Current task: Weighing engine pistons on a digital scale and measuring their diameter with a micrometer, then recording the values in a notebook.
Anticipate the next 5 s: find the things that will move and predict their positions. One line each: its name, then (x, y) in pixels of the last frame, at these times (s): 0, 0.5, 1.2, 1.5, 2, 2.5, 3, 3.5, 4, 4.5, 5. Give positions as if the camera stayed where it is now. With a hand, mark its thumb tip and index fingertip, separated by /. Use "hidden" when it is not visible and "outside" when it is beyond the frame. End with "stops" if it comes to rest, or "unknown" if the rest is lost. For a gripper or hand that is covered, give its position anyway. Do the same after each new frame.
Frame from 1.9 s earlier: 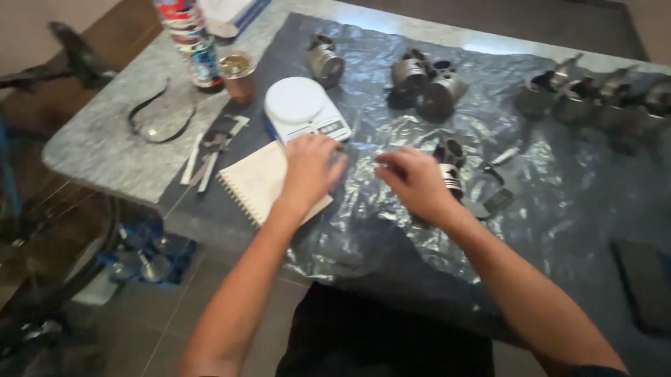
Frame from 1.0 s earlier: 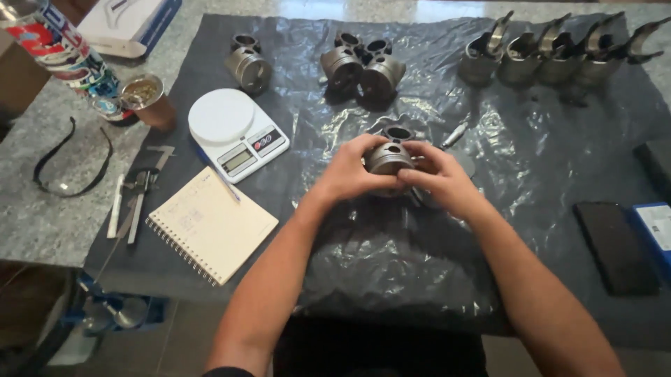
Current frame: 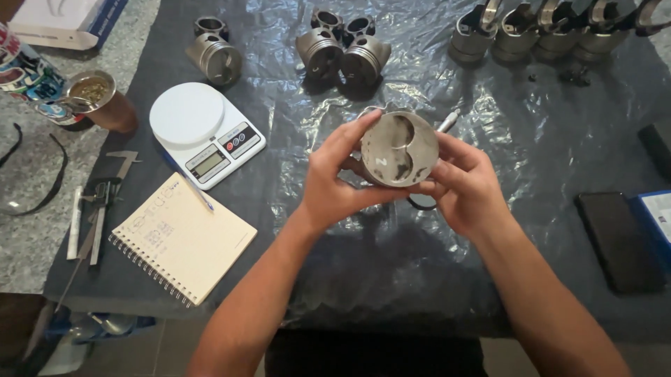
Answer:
metal piston with connecting rod: (398, 152) (394, 151) (402, 161) (409, 167) (400, 158) (398, 157) (398, 157) (396, 156) (395, 156) (395, 156) (391, 165)
left hand: (406, 193)/(373, 108) (406, 187)/(368, 111) (413, 196)/(387, 123) (415, 196)/(396, 132) (410, 196)/(380, 117) (405, 195)/(376, 113) (408, 195)/(373, 113) (406, 193)/(370, 112) (407, 194)/(371, 112) (404, 194)/(371, 114) (405, 197)/(375, 119)
right hand: (432, 163)/(419, 131) (431, 159)/(411, 133) (432, 155)/(410, 146) (432, 161)/(418, 147) (445, 153)/(414, 149) (443, 161)/(415, 150) (441, 155)/(408, 144) (439, 153)/(407, 148) (439, 156)/(409, 152) (438, 156)/(408, 149) (432, 157)/(409, 164)

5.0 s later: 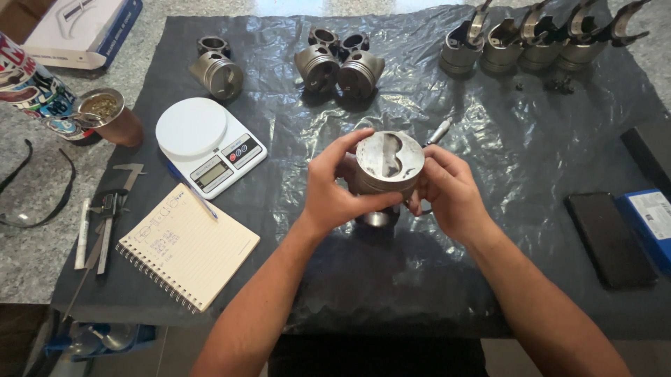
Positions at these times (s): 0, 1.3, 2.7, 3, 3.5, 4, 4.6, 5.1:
metal piston with connecting rod: (387, 168) (349, 144) (401, 164) (405, 167) (412, 169) (417, 170) (320, 135) (301, 129)
left hand: (402, 197)/(371, 125) (316, 112)/(338, 123) (365, 141)/(396, 169) (370, 141)/(400, 181) (380, 151)/(411, 194) (366, 145)/(366, 162) (369, 156)/(364, 157) (382, 206)/(373, 186)
right hand: (426, 160)/(405, 168) (383, 213)/(371, 176) (408, 162)/(422, 131) (417, 154)/(418, 134) (430, 147)/(422, 135) (429, 134)/(421, 130) (316, 90)/(311, 97) (295, 94)/(293, 96)

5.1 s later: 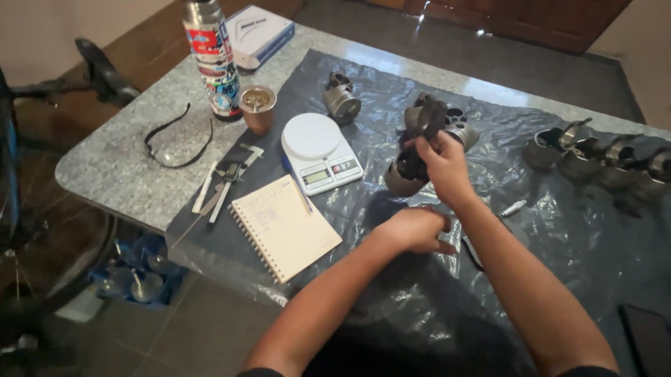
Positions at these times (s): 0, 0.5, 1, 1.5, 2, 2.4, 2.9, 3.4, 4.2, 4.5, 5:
metal piston with connecting rod: (410, 165) (423, 179) (422, 183) (419, 184) (416, 190) stops
left hand: (456, 251)/(447, 233) (429, 218)/(402, 162) (431, 211)/(413, 172) (404, 194)/(386, 166) (325, 194)/(308, 153) (318, 194)/(293, 158) (317, 193)/(292, 157) (318, 193)/(293, 158) (319, 193)/(293, 156) (319, 193)/(294, 157) (319, 191)/(284, 151)
right hand: (418, 138)/(414, 139) (425, 158)/(424, 157) (417, 171)/(424, 162) (424, 165)/(429, 170) (335, 196)/(343, 164) (325, 194)/(332, 168) (326, 193)/(331, 166) (327, 193)/(332, 167) (327, 193)/(332, 167) (336, 184)/(343, 162) (391, 194)/(448, 162)

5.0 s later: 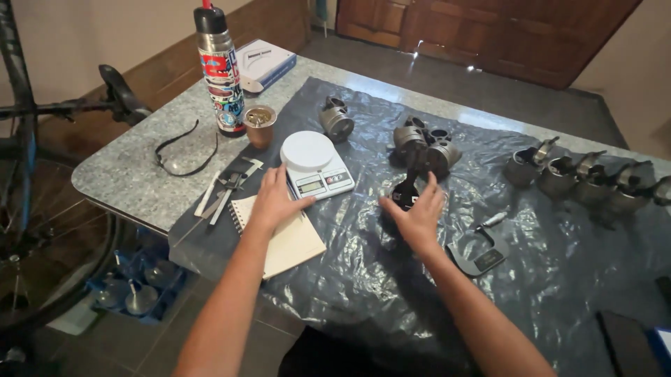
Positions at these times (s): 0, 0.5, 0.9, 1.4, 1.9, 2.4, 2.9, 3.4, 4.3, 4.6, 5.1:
metal piston with connecting rod: (407, 191) (398, 182) (365, 151) (320, 135) (310, 137) (312, 141) stops
ballpoint pen with blue cap: (296, 205) (296, 205) (296, 205) (296, 205) (296, 205) (296, 205) (296, 205) (296, 205) (296, 205) (296, 205) (293, 192)
left hand: (316, 199)/(284, 164) (314, 190)/(287, 170) (311, 187)/(281, 167) (308, 185)/(288, 179) (300, 188)/(290, 182) (301, 190)/(290, 180) (301, 189)/(290, 180) (295, 188)/(289, 179) (288, 189)/(287, 180) (289, 182)/(285, 177) (269, 162)/(266, 157)
right hand: (382, 201)/(433, 173) (380, 199)/(407, 173) (346, 172)/(373, 141) (304, 155)/(329, 124) (296, 158)/(323, 127) (298, 161)/(325, 128) (302, 165)/(329, 126) (336, 168)/(356, 149) (313, 209)/(315, 206) (301, 220)/(304, 217) (315, 216)/(313, 209)

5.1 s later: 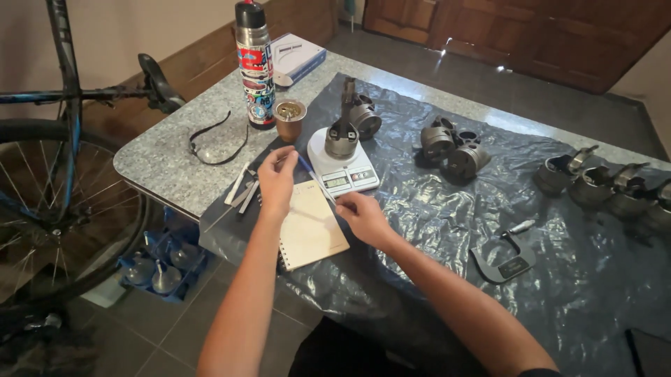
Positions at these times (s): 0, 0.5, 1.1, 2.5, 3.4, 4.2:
ballpoint pen with blue cap: (319, 183) (377, 198) (410, 192) (386, 189) (325, 191) (319, 192)
left hand: (297, 153)/(294, 147) (274, 193)/(275, 189) (271, 195)/(274, 184) (277, 198)/(275, 190) (280, 200)/(278, 192) (282, 209)/(281, 196)
right hand: (338, 208)/(336, 202) (367, 211)/(363, 207) (375, 198)/(378, 192) (351, 198)/(354, 195) (301, 210)/(297, 205) (296, 217)/(294, 209)

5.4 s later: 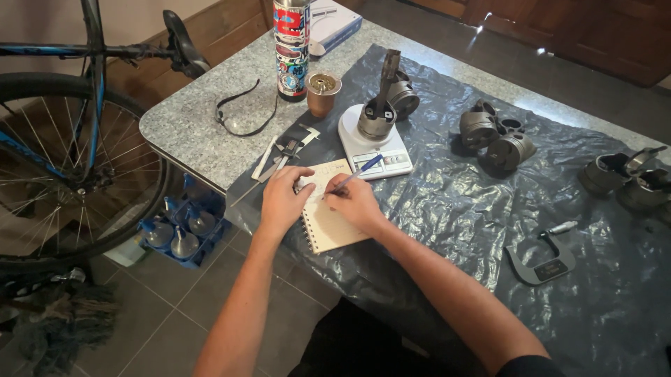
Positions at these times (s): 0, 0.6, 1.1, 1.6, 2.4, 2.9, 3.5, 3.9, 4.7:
metal piston with connecting rod: (377, 114) (377, 114) (377, 114) (377, 114) (377, 114) (377, 114) (377, 114) (377, 114) (474, 149)
ballpoint pen with blue cap: (354, 175) (357, 174) (357, 173) (356, 173) (352, 165) (359, 193) stops
left hand: (313, 187)/(312, 174) (312, 187)/(312, 174) (313, 186)/(311, 174) (312, 186)/(311, 174) (286, 177)/(297, 161) (299, 162)/(301, 154) (388, 148)/(358, 107) (405, 132)/(357, 82) (509, 156)/(452, 117)
right hand: (328, 198)/(326, 192) (331, 198)/(328, 190) (329, 198)/(328, 192) (330, 197)/(329, 190) (347, 205)/(348, 182) (375, 197)/(378, 193) (425, 191)/(428, 195) (472, 199)/(472, 198) (501, 193)/(510, 171)

